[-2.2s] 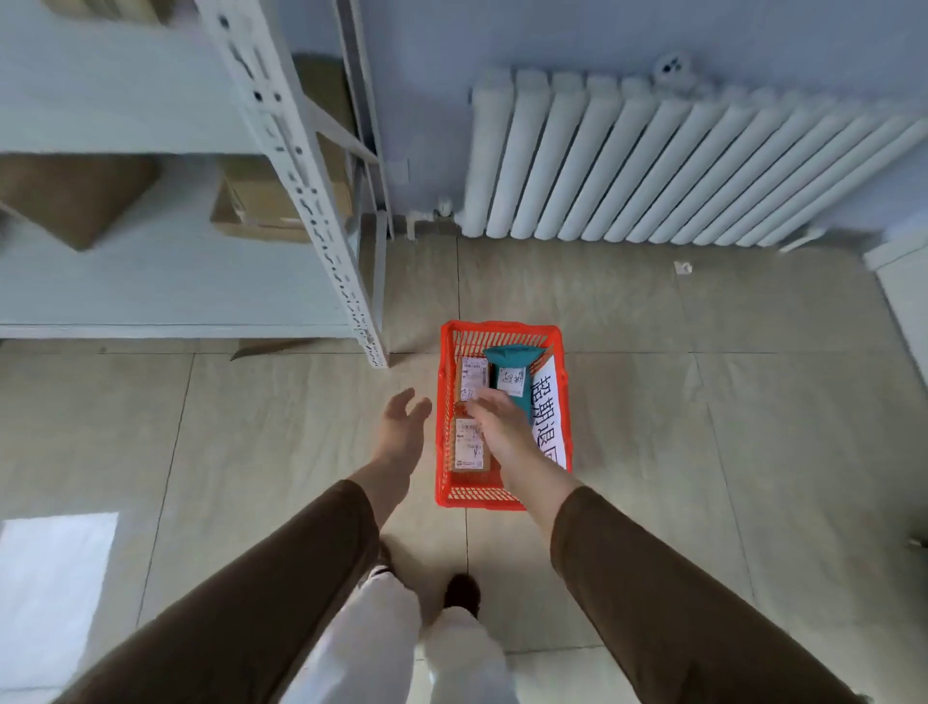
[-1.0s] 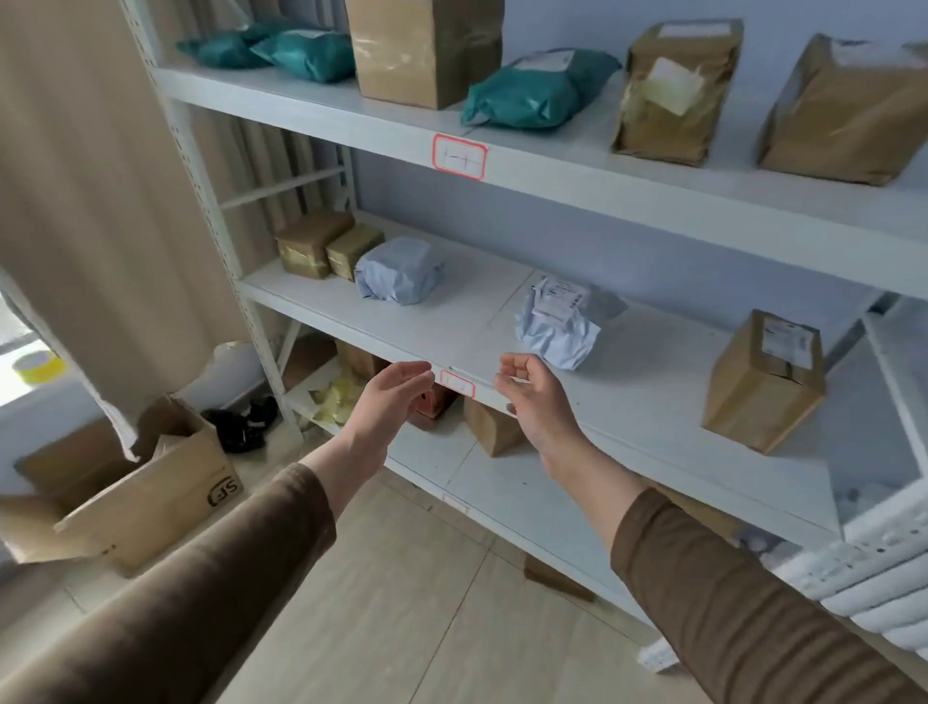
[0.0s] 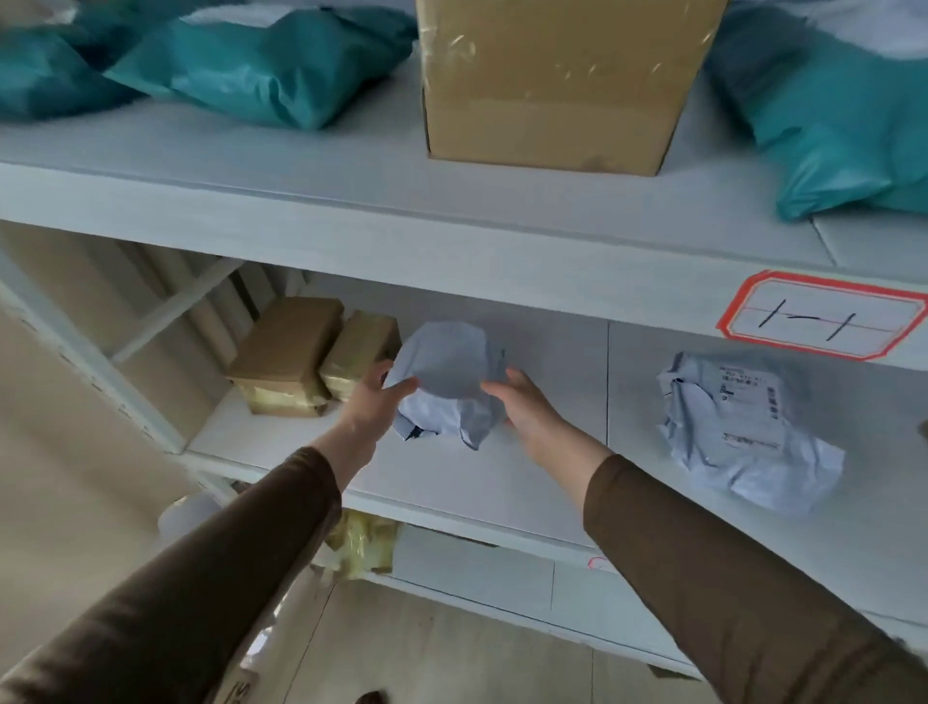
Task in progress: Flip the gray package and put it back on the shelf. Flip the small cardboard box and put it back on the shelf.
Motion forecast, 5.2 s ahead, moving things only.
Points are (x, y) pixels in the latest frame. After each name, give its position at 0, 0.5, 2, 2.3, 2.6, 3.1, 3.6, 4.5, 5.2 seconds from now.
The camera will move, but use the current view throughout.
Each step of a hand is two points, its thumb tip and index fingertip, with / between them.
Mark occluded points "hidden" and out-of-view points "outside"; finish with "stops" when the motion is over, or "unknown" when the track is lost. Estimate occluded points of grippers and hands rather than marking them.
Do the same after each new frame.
gray plastic mailer package: (447, 380) (461, 407) hidden (476, 470) (475, 436) (486, 421) (502, 382) (523, 385) (523, 385)
small taped cardboard box: (358, 353) (358, 353) (358, 353) (358, 353) (358, 353) (358, 353) (358, 353) (367, 351) (389, 357)
left hand: (417, 379)/(395, 362) (420, 396)/(403, 381) unknown
right hand: (486, 386)/(482, 373) (475, 401)/(492, 405) unknown

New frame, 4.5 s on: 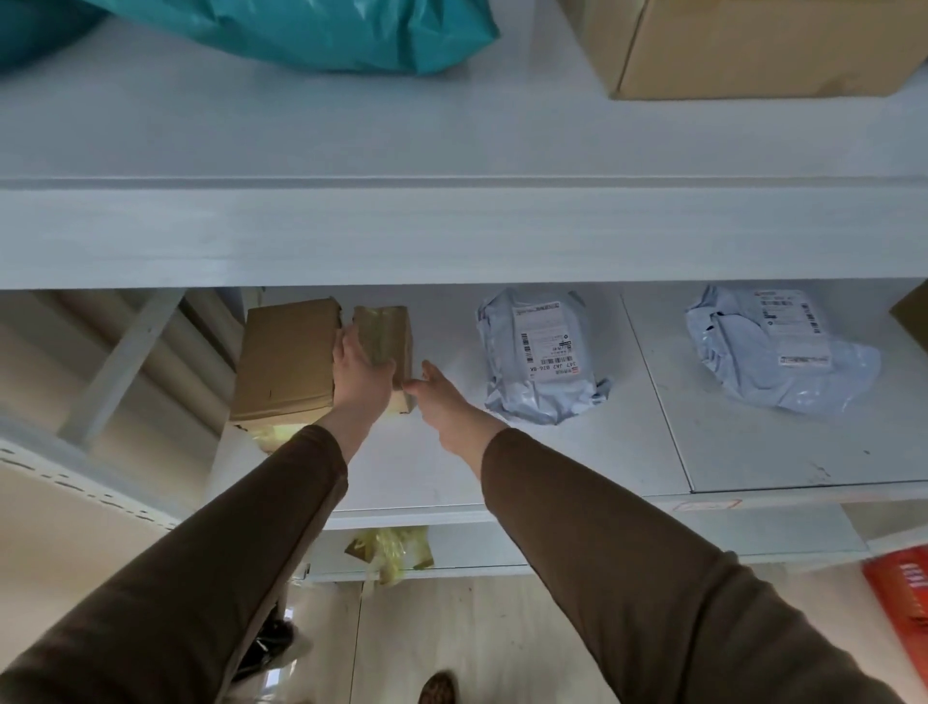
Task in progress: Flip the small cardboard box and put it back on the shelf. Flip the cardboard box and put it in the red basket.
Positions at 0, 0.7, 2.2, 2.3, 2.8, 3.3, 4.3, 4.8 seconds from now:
small taped cardboard box: (384, 353) (452, 358) (542, 384) (527, 384) (446, 386) (411, 361) stops
left hand: (385, 365)/(350, 322) (439, 383)/(429, 367) (548, 427)/(493, 357) (552, 421)/(485, 352) (442, 423)/(420, 397) (413, 376)/(394, 373) (256, 360)/(222, 345) (230, 381)/(239, 384)
right hand: (397, 385)/(426, 363) (473, 380)/(485, 367) (548, 466)/(593, 388) (535, 470)/(592, 379) (456, 416)/(474, 383) (428, 391)/(415, 373) (328, 368)/(344, 342) (309, 371)/(325, 357)

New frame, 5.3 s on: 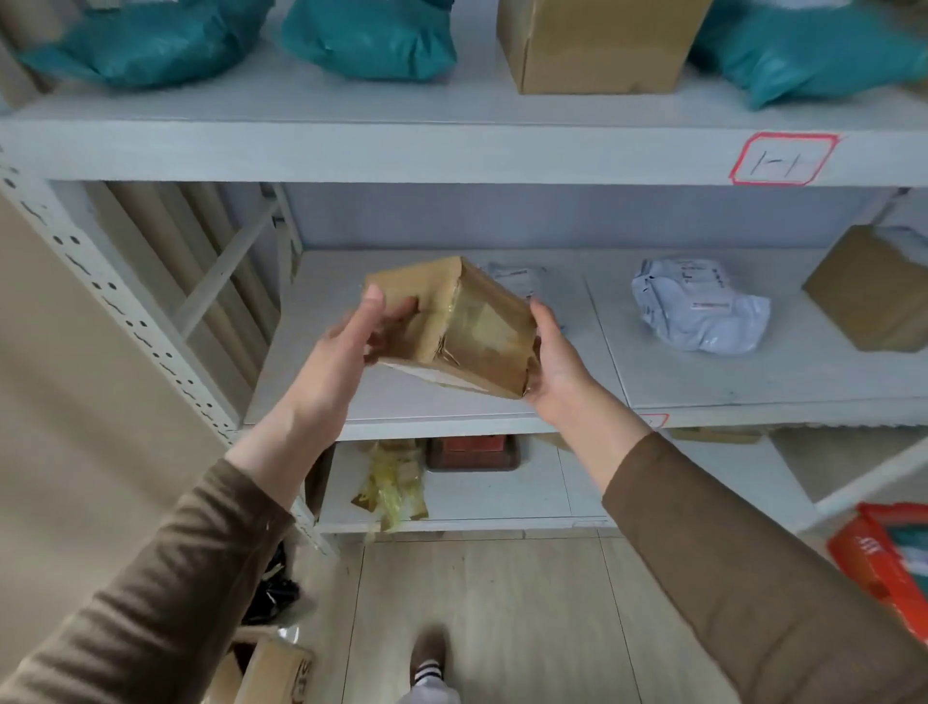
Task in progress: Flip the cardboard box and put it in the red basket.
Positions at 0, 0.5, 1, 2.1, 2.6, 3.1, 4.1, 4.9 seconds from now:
medium brown cardboard box: (454, 327) (465, 335) (472, 346) (477, 384) (463, 447) (539, 409) (774, 402) outside
left hand: (374, 286)/(417, 300) (396, 367)/(435, 378) (443, 414)/(415, 356) (426, 412)/(430, 384) (437, 460)/(468, 393) (490, 369)/(463, 296) (743, 397)/(735, 395) outside
right hand: (525, 295)/(496, 320) (501, 387)/(516, 336) (535, 413)/(527, 373) (529, 423)/(522, 402) (521, 430)/(549, 308) (562, 446)/(587, 353) (830, 438)/(800, 435) outside

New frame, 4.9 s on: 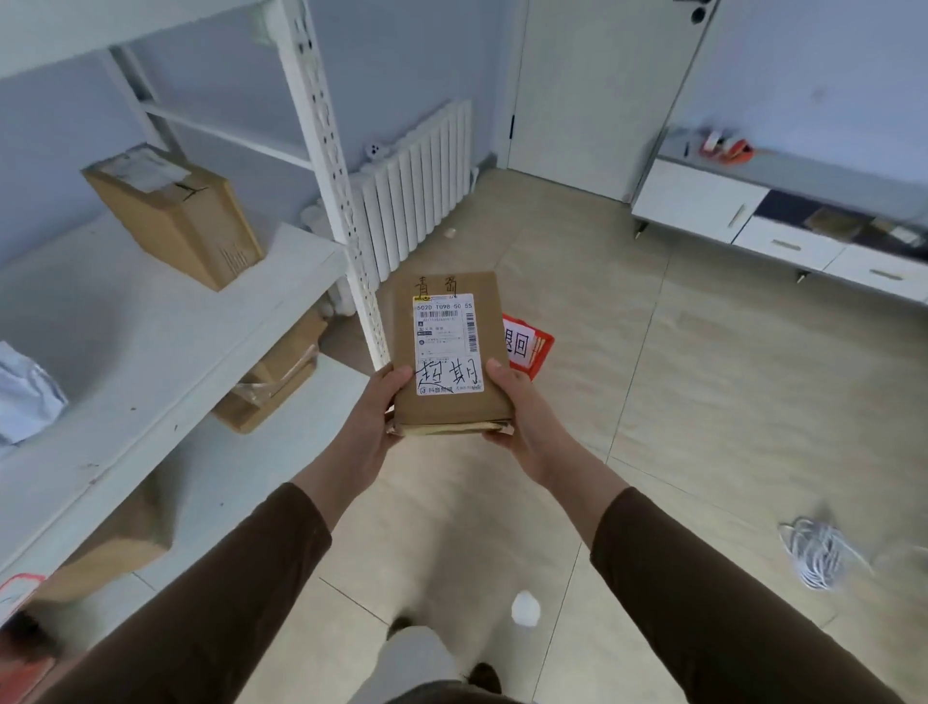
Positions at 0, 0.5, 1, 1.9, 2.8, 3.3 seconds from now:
medium brown cardboard box: (451, 351) (514, 266) (561, 251) (514, 330) (506, 356) (507, 356)
left hand: (412, 369)/(424, 364) (493, 271)/(493, 273) (550, 260)/(545, 261) (509, 337)/(507, 342) (509, 365)/(500, 368) (511, 371)/(486, 357)
right hand: (483, 364)/(485, 369) (540, 272)/(537, 283) (582, 243)/(569, 261) (523, 317)/(517, 320) (519, 346)/(514, 350) (519, 357)/(504, 341)

